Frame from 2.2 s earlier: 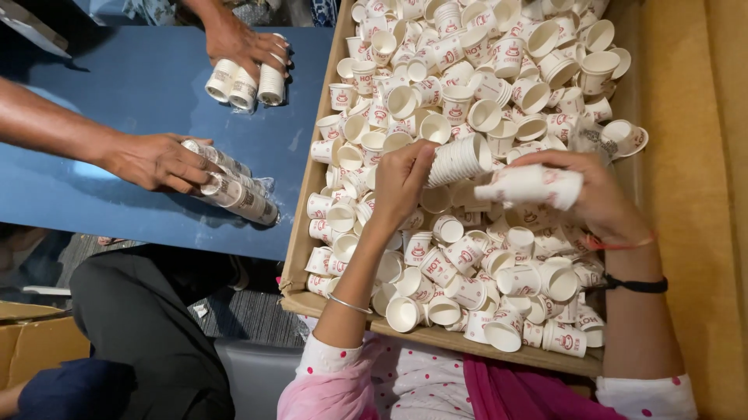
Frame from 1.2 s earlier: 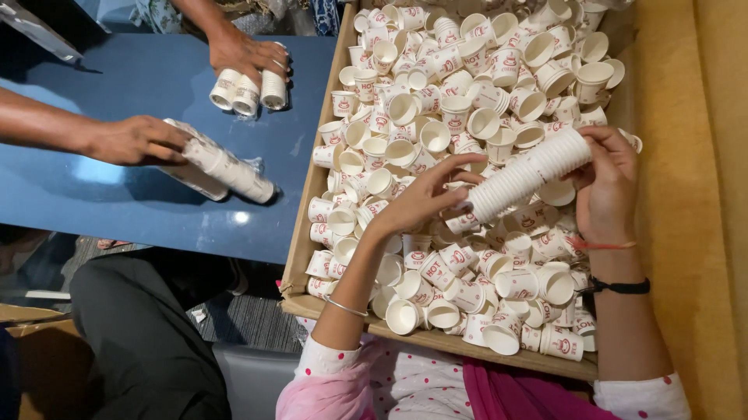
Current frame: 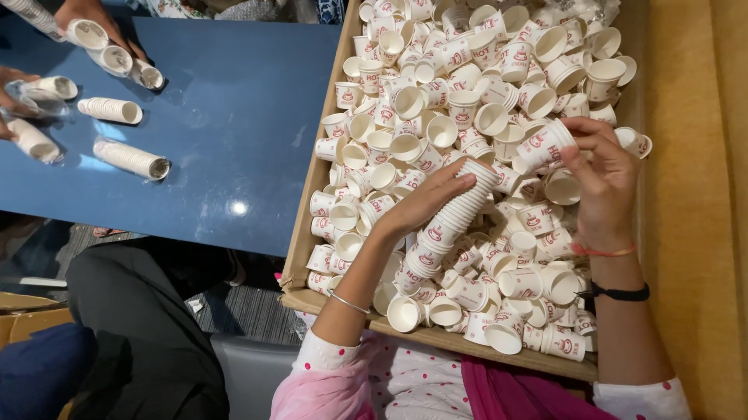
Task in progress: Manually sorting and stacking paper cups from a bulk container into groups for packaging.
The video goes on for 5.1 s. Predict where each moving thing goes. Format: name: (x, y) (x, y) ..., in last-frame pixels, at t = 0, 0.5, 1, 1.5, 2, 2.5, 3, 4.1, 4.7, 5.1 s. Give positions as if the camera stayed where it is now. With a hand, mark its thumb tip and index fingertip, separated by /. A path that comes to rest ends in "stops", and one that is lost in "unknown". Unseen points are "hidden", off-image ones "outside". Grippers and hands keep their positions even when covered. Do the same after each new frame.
tall stack of paper cups: (446, 224) (434, 231) (430, 228) (432, 211) (430, 190) (453, 183) (463, 194) (473, 218) (493, 216) (501, 203)
clear plastic sleeve: (614, 167) (614, 167) (614, 167) (614, 167) (614, 167) (614, 167) (614, 167) (614, 167) (561, 116) (529, 131)
left hand: (472, 180)/(486, 163) (468, 190)/(487, 167) (459, 164)/(471, 175) (450, 151)/(464, 173) (420, 133)/(444, 147) (446, 152)/(453, 119) (469, 171)/(472, 134) (475, 171)/(482, 150) (506, 208)/(517, 162) (511, 235)/(531, 173)
right hand: (558, 153)/(551, 155) (474, 199)/(495, 140) (432, 250)/(446, 221) (412, 308)/(399, 292) (424, 265)/(407, 224) (440, 244)/(498, 148) (440, 241)/(505, 136) (543, 165)/(580, 129) (577, 150)/(613, 120) (514, 166)/(529, 121)

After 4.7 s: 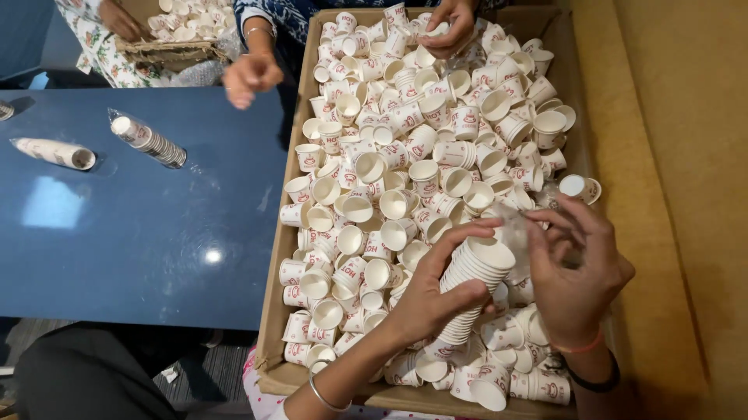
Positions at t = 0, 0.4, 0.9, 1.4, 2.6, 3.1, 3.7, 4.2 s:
tall stack of paper cups: (470, 292) (475, 286) (436, 279) (420, 276) (419, 277) (408, 302) (423, 295) (561, 212)
clear plastic sleeve: (517, 239) (493, 214) (490, 256) (474, 232) hidden hidden hidden (473, 256)
left hand: (480, 285)/(485, 236) (489, 316)/(498, 255) (448, 264)/(466, 220) (415, 248)/(441, 208) (409, 225)/(435, 234) (429, 243)/(436, 228) (426, 252)/(436, 241) (438, 261)/(440, 253)
right hand: (536, 220)/(562, 195) (482, 234)/(490, 194) (478, 219)/(484, 188) (464, 259)/(457, 200) (403, 341)/(437, 228) (403, 327)/(411, 310) (416, 343)/(405, 279) (560, 223)/(615, 153)

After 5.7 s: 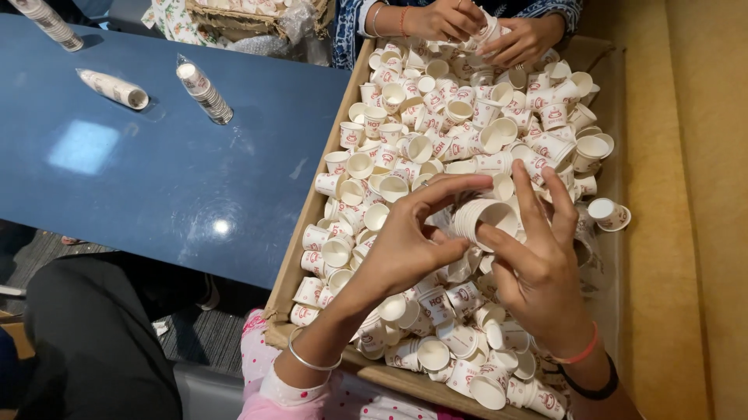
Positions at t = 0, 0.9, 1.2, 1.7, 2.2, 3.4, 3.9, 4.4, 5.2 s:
tall stack of paper cups: (479, 222) (487, 222) (494, 226) (510, 230) (511, 228) (247, 118) (178, 216) (213, 174) (215, 170)
clear plastic sleeve: (458, 216) (506, 236) (509, 235) (523, 224) (516, 223) (249, 102) (161, 213) (209, 171) hidden
left hand: (461, 248)/(490, 184) (509, 242)/(491, 183) (512, 255)/(492, 185) (522, 258)/(513, 197) (514, 258)/(519, 191) (241, 191)/(228, 173) (228, 225)/(205, 200) (252, 192)/(204, 185) (394, 294)/(353, 245)
right hand: (502, 253)/(479, 230) (506, 242)/(491, 224) (508, 235)/(499, 215) (538, 215)/(551, 202) (529, 227)/(522, 233) (610, 227)/(615, 212) (639, 203)/(630, 203) (642, 336)/(641, 327) (586, 262)/(613, 239)

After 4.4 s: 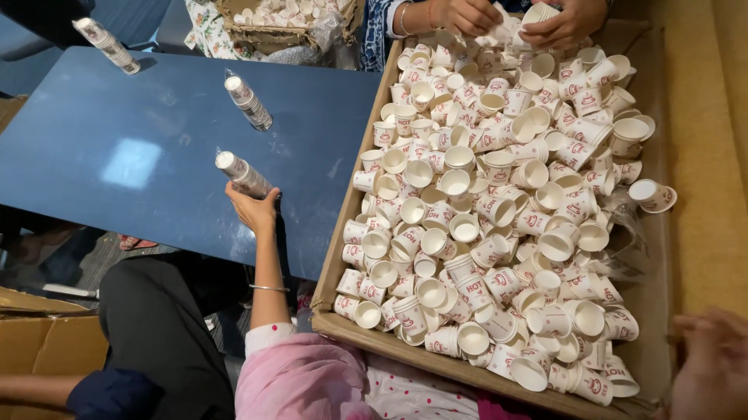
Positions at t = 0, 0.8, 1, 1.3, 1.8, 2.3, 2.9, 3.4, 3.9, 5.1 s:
left hand: (279, 192)/(236, 186) (417, 279)/(377, 232) (418, 278)/(373, 231) (419, 277)/(372, 234) (420, 278)/(375, 234) (422, 278)/(380, 233) (421, 275)/(380, 230) (421, 275)/(379, 231) (419, 275)/(381, 230) (370, 216)/(331, 185)
right hand: (671, 313)/(670, 305) (609, 243)/(637, 219) (590, 182)/(615, 159) (633, 188)/(617, 190) (598, 175)/(585, 179) (558, 233)/(550, 232) (550, 260)/(544, 258) (539, 221)/(535, 223) (564, 212)/(560, 216) (608, 287)/(603, 230)

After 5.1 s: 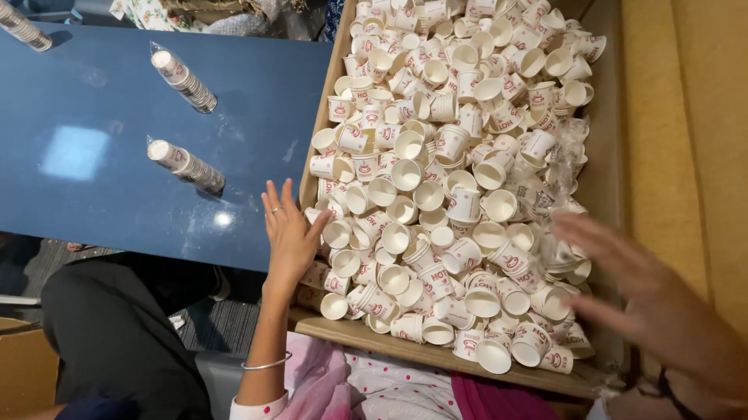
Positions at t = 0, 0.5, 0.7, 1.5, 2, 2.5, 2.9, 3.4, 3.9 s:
tall stack of paper cups: (421, 259) (421, 259) (421, 259) (431, 271) (429, 277) (438, 277) (442, 291) (398, 276) (450, 313)
short stack of paper cups: hidden hidden hidden hidden (559, 257) (526, 246) hidden hidden hidden
left hand: (330, 213)/(284, 181) (388, 265)/(354, 215) (413, 286)/(381, 235) (445, 292)/(428, 252) (434, 290)/(419, 256) (441, 296)/(441, 260) (453, 314)/(444, 260) (423, 289)/(399, 248) (450, 323)/(439, 276)
right hand: (578, 280)/(572, 221) (506, 325)/(490, 257) (499, 301)/(526, 238) (512, 275)/(505, 255) (523, 286)/(507, 259) (567, 255)/(569, 229) (476, 296)/(459, 273) (553, 268)/(543, 247) (490, 288)/(476, 273)

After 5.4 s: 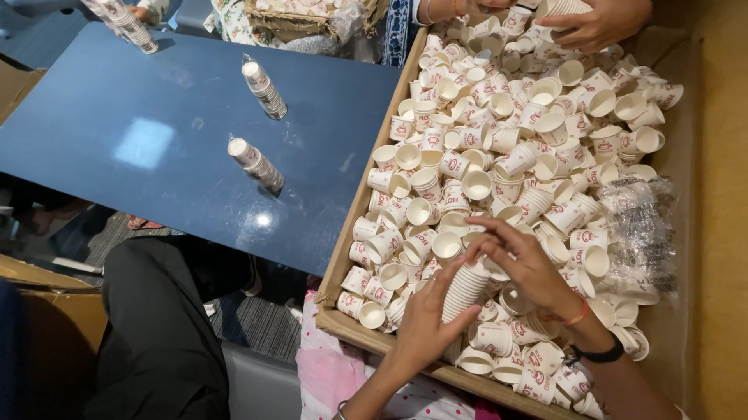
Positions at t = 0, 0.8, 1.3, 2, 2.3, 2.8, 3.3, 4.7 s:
tall stack of paper cups: (465, 292) (459, 294) (458, 290) (458, 299) (454, 313) (458, 279) (664, 202) (650, 199)
left hand: (481, 316)/(464, 258) (473, 312)/(453, 257) (474, 310)/(450, 251) (449, 265)/(479, 272) (451, 263)/(476, 274) (444, 232)/(469, 240) (582, 222)/(589, 204) (497, 201)/(500, 175)
right hand: (478, 253)/(461, 229) (480, 189)/(475, 163) (508, 242)/(515, 179) (482, 264)/(462, 244) (504, 243)/(497, 221) (447, 333)/(469, 221) (593, 253)/(730, 148) (576, 229)/outside

